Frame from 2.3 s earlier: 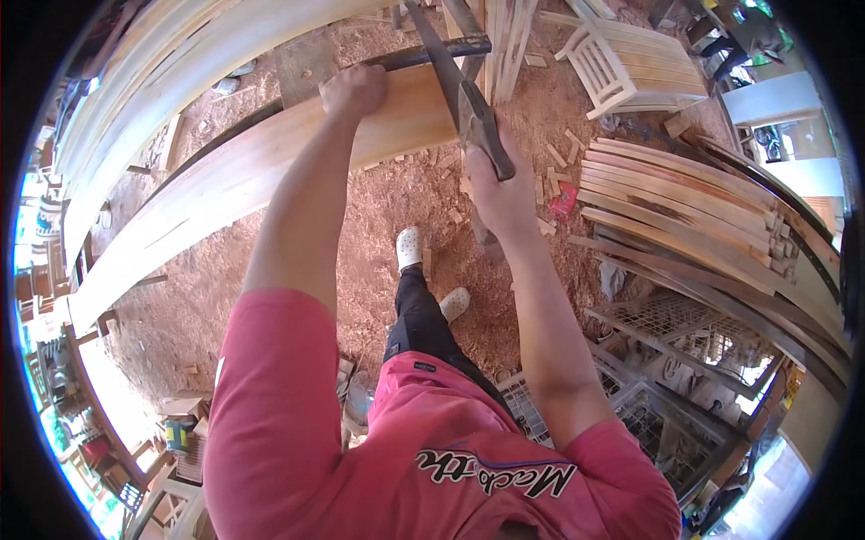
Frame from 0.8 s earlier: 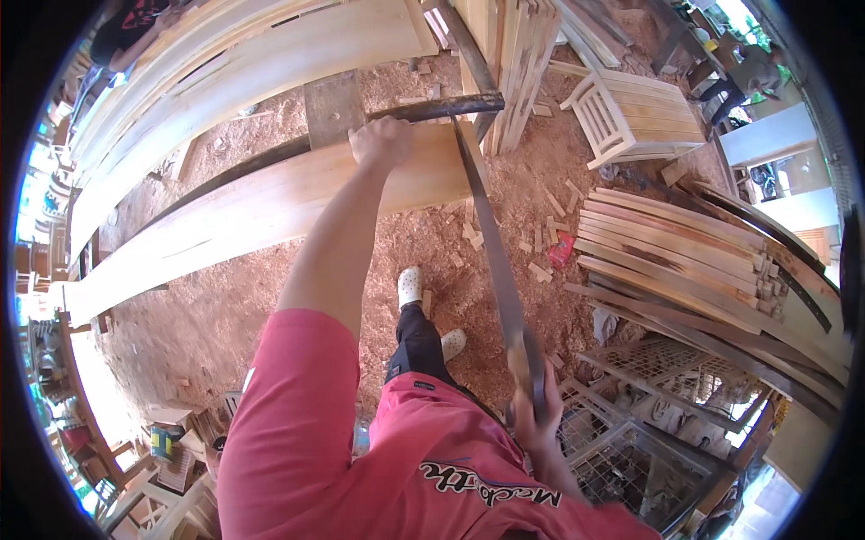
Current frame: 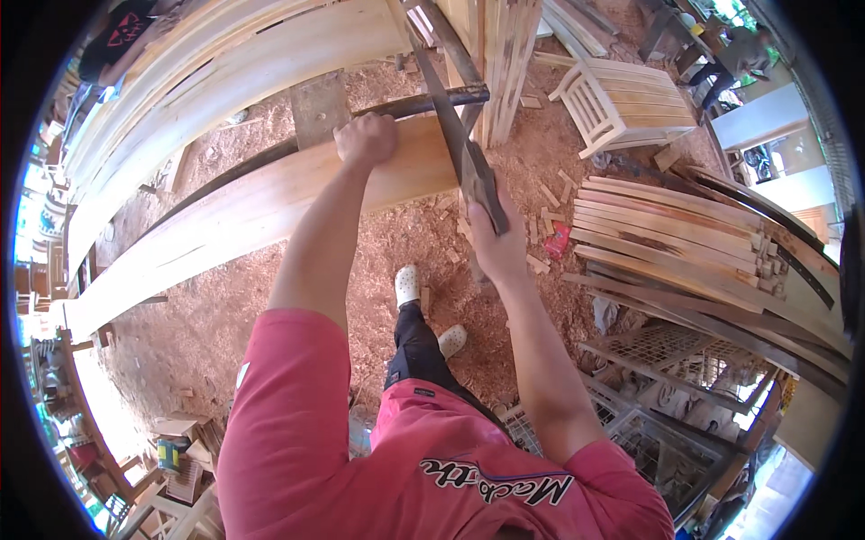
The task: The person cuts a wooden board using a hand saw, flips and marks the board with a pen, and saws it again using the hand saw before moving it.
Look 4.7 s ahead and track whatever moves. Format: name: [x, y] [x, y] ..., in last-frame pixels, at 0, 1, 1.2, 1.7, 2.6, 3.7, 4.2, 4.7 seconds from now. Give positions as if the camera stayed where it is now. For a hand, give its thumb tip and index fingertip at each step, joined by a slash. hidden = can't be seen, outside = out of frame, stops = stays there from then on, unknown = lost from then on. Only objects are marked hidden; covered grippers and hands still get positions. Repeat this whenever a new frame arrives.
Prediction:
hand saw: [459, 146] [477, 198] [476, 196] [460, 151] [498, 248] [429, 206] [498, 235] hidden
long pale wooden board: [250, 213] [246, 215] [245, 214] [244, 219] [265, 209] [209, 224] [225, 252] [226, 279]
left hand: [383, 117]/[374, 128] [384, 119]/[377, 131] [385, 119]/[376, 130] [383, 118]/[376, 131] [359, 249]/[359, 245] [161, 267]/[177, 271] [160, 293]/[172, 284] [159, 323]/[170, 298]
right hand: [478, 225]/[492, 196] [507, 288]/[513, 249] [496, 274]/[507, 241] [477, 227]/[493, 193] [495, 245]/[507, 225] [442, 158]/[436, 168] [516, 194]/[510, 192] [543, 239]/[538, 238]

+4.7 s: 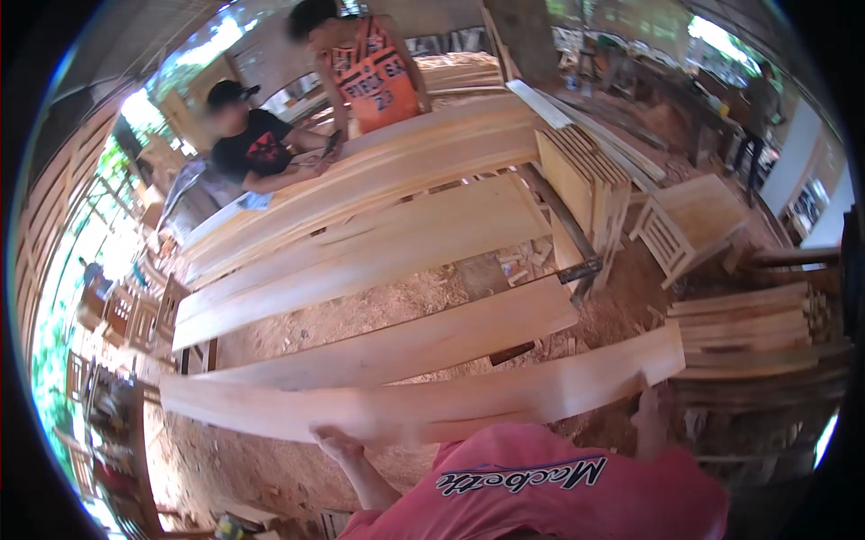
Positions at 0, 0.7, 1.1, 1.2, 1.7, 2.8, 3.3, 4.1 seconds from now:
hand saw: hidden hidden hidden hidden hidden [547, 376] [638, 349] [623, 337]
long pale wooden board: [399, 412] [247, 343] [433, 253] [502, 298] [475, 414] [428, 340] [416, 335] [434, 324]
left hand: [308, 434]/[318, 415] [296, 401]/[311, 371] [390, 364]/[403, 367] [414, 363]/[430, 372] [487, 383]/[469, 406] [298, 318]/[299, 321] [570, 261]/[560, 270] [563, 269]/[550, 274]
right hand: [646, 372]/[641, 372] [674, 381]/[682, 369] [701, 379]/[709, 360] [702, 371]/[703, 354] [711, 325]/[684, 313] [547, 378]/[557, 367] [608, 393]/[630, 377] [616, 430]/[636, 406]

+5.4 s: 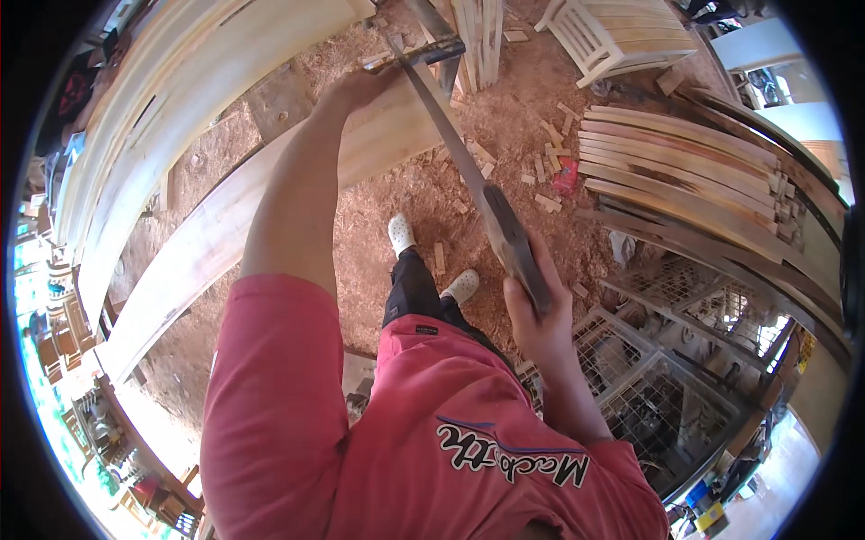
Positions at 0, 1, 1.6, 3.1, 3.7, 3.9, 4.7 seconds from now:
hand saw: [476, 186] [453, 145] [515, 253] [459, 141] [453, 143] [507, 243] [441, 115]
long pale wooden board: [232, 216] [246, 198] [237, 213] [227, 223] stops
left hand: [400, 68]/[377, 81] [355, 82]/[348, 97] [344, 85]/[334, 96] [347, 84]/[341, 99] stops
right hand: [515, 284]/[529, 239] [467, 222]/[492, 168] [544, 336]/[561, 285] [499, 228]/[507, 186] [490, 223]/[502, 179] [540, 336]/[553, 292] [483, 204]/[494, 164]

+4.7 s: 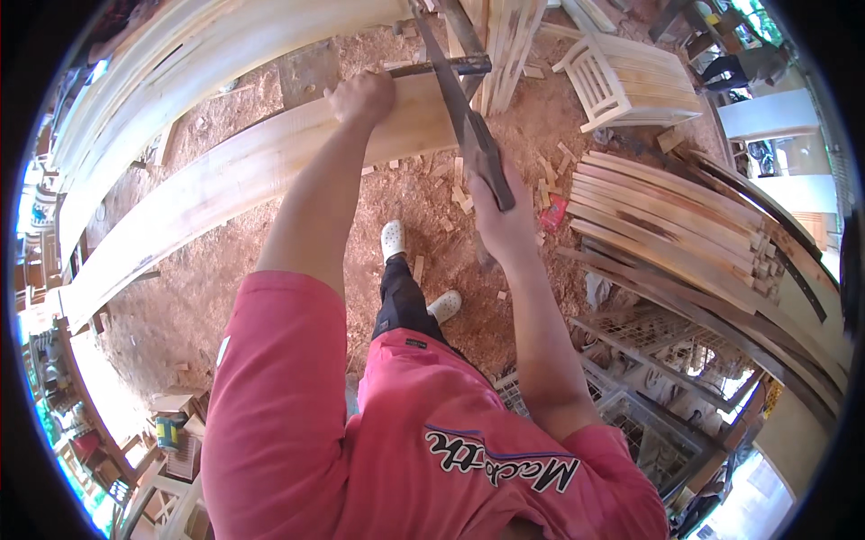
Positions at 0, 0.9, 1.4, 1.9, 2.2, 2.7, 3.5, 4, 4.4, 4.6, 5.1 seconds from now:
hand saw: [464, 119] [501, 246] [496, 237] [486, 204] [470, 140] [485, 199] [494, 250] [497, 255] [464, 111] [501, 254] [492, 218]
right hand: [485, 208]/[501, 174] [517, 342]/[532, 304] [515, 332]/[525, 298] [504, 301]/[518, 263] [490, 222]/[501, 192] [502, 286]/[514, 250] [509, 346]/[523, 310] [509, 348]/[518, 315] [479, 194]/[488, 170] [518, 355]/[527, 320] [507, 308]/[519, 272]

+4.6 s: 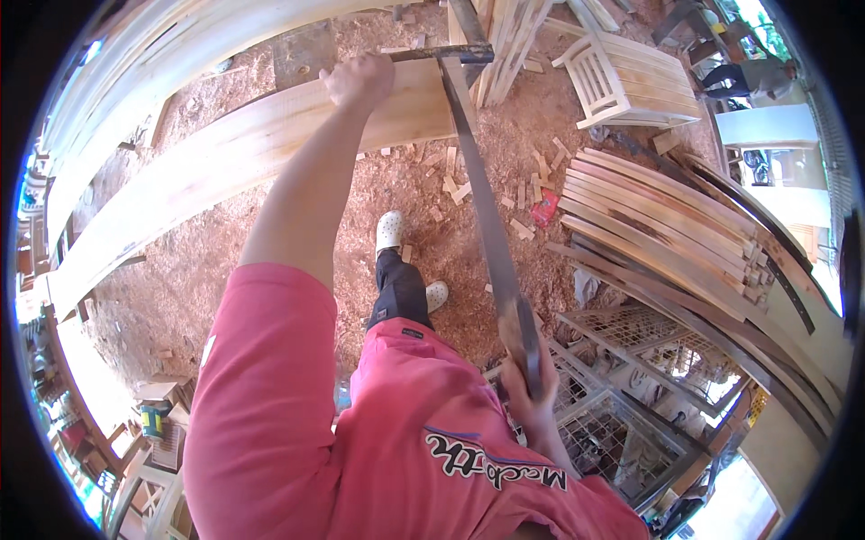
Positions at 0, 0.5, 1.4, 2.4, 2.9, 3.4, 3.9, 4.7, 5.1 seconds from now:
hand saw: [495, 250] [491, 213] [467, 130] [485, 225] [544, 212] outside outside stops
long pale wooden board: [219, 159] [225, 151] [219, 159] [216, 153] [226, 163] [215, 169] [215, 169] [146, 212] [134, 191]
left hand: [374, 59]/[368, 74] [377, 55]/[364, 71] [374, 59]/[366, 71] [371, 61]/[355, 75] [392, 67]/[380, 78] [439, 167]/[434, 176] [158, 248]/[174, 254] [144, 247]/[159, 245] [127, 228]/[140, 206]
right hand: [508, 353]/[519, 319] [499, 305]/[513, 269] [482, 207]/[488, 183] [505, 324]/[514, 281] [535, 299]/[550, 281] [584, 127]/[571, 118] outside [481, 61]/[493, 79] [505, 56]/[514, 77]

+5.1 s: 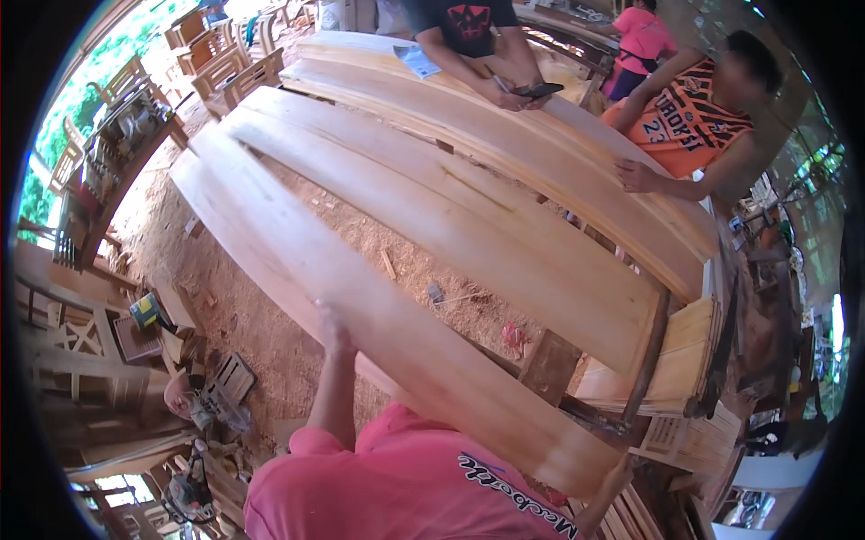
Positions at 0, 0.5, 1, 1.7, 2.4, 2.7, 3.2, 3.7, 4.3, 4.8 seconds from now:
hand saw: [719, 362] [719, 362] [719, 362] [719, 362] [719, 362] [719, 362] [719, 362] [719, 362] [712, 423] [599, 494]
long pale wooden board: [365, 310] [415, 252] [480, 242] [525, 227] [480, 198] [474, 195] [514, 220] [503, 201] stops
left hand: [319, 297]/[341, 289] [382, 253]/[397, 257] [403, 198]/[412, 209] [488, 163]/[483, 162] [523, 190]/[516, 197] [516, 185]/[506, 192] [518, 218]/[518, 210] [452, 330]/[439, 340] [468, 333]/[450, 333] [527, 354]/[515, 351]
right hand: [630, 449]/[622, 455] [649, 437]/[644, 438] [654, 343]/[649, 350] [651, 312]/[652, 317] [656, 323]/[654, 328] [653, 318]/[650, 323] [643, 314]/[641, 316] [654, 418]/[649, 411] [658, 467]/[665, 460] outside/[574, 534]

